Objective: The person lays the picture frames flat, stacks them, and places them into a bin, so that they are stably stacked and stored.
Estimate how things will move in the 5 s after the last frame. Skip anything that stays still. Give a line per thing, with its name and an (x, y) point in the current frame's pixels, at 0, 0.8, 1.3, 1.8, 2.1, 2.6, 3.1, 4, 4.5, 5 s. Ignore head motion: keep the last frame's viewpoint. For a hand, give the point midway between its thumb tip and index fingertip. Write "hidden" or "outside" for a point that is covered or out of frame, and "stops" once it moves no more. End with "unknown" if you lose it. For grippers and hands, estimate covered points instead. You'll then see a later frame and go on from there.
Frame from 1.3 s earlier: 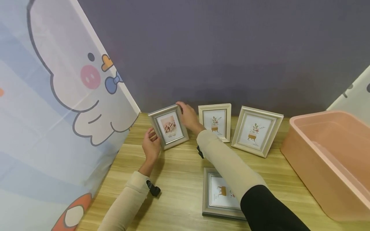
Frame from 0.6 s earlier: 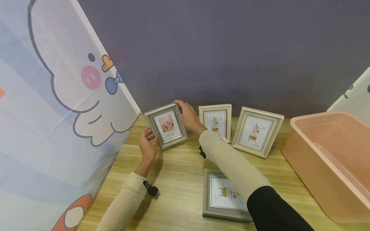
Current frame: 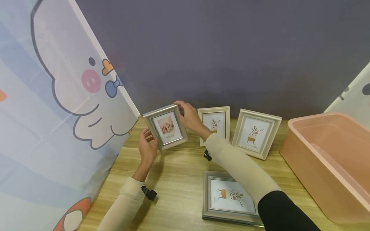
silver picture frame with pink flower photo: (166, 127) (177, 127) (190, 129) (199, 134) (202, 138) (210, 142) (213, 144) (218, 145) (222, 147) (223, 148)
left hand: (150, 135) (157, 130) (169, 126) (183, 126) (191, 127) (203, 132) (207, 134) (198, 132) (199, 134) (196, 130)
right hand: (176, 108) (195, 113) (212, 123) (223, 136) (228, 140) (234, 139) (235, 143) (246, 144) (251, 146) (253, 148)

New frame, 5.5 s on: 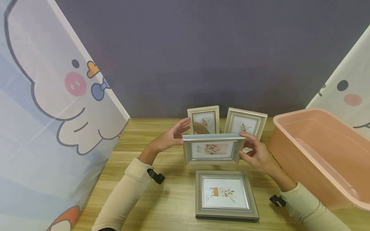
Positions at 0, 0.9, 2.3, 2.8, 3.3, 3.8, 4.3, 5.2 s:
silver picture frame with pink flower photo: (213, 148) (213, 148) (217, 151) (219, 160) (221, 173) (224, 182) (226, 187) (227, 189)
left hand: (186, 129) (186, 131) (191, 140) (194, 144) (197, 155) (199, 164) (200, 170) (202, 172)
right hand: (243, 145) (242, 146) (245, 146) (244, 149) (243, 158) (244, 166) (245, 171) (245, 173)

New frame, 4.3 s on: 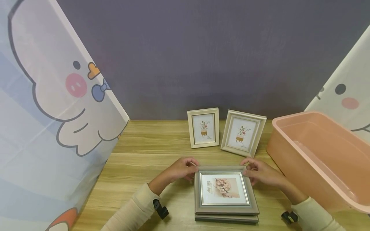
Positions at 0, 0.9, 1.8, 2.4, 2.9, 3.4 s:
left hand: (199, 172) (201, 174) (197, 164) (189, 141) (187, 132) (187, 129)
right hand: (244, 173) (244, 175) (243, 163) (234, 135) (224, 115) (216, 110)

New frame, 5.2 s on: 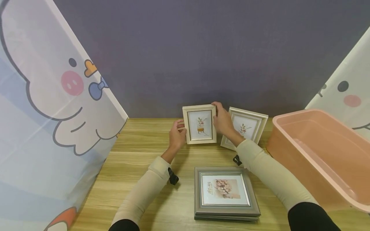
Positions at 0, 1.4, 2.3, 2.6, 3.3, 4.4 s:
cream picture frame with gold inner trim: (200, 124) (198, 128) (197, 137) (198, 137) (202, 136) (206, 137)
left hand: (184, 125) (183, 118) (196, 129) (199, 131) (195, 123) (182, 123)
right hand: (214, 108) (219, 121) (219, 128) (220, 129) (224, 129) (231, 130)

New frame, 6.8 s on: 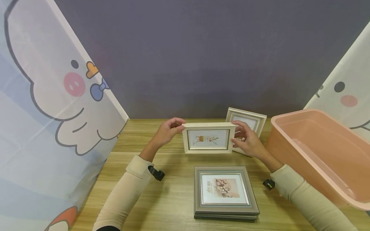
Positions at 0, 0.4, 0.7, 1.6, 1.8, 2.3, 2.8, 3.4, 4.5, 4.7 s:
cream picture frame with gold inner trim: (209, 138) (210, 142) (213, 146) (222, 174) (223, 176) (225, 181) (225, 185) stops
left hand: (184, 126) (187, 127) (188, 129) (197, 157) (198, 158) (199, 164) (198, 169) (198, 170) (213, 128) (219, 124)
right hand: (234, 133) (235, 133) (236, 134) (242, 156) (243, 158) (245, 163) (246, 169) (245, 169) (263, 120) (263, 118)

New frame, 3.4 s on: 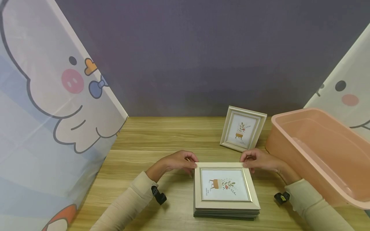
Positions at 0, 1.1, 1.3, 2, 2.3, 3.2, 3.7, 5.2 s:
beige ridged picture frame with plant print: (242, 130) (242, 130) (242, 130) (241, 129) (241, 129) (236, 122) (227, 122) (211, 128)
left hand: (197, 168) (213, 127) (219, 122) (228, 119) (228, 120) (222, 110) (218, 107) (223, 113)
right hand: (245, 168) (264, 119) (263, 117) (267, 116) (268, 116) (262, 111) (254, 117) (237, 128)

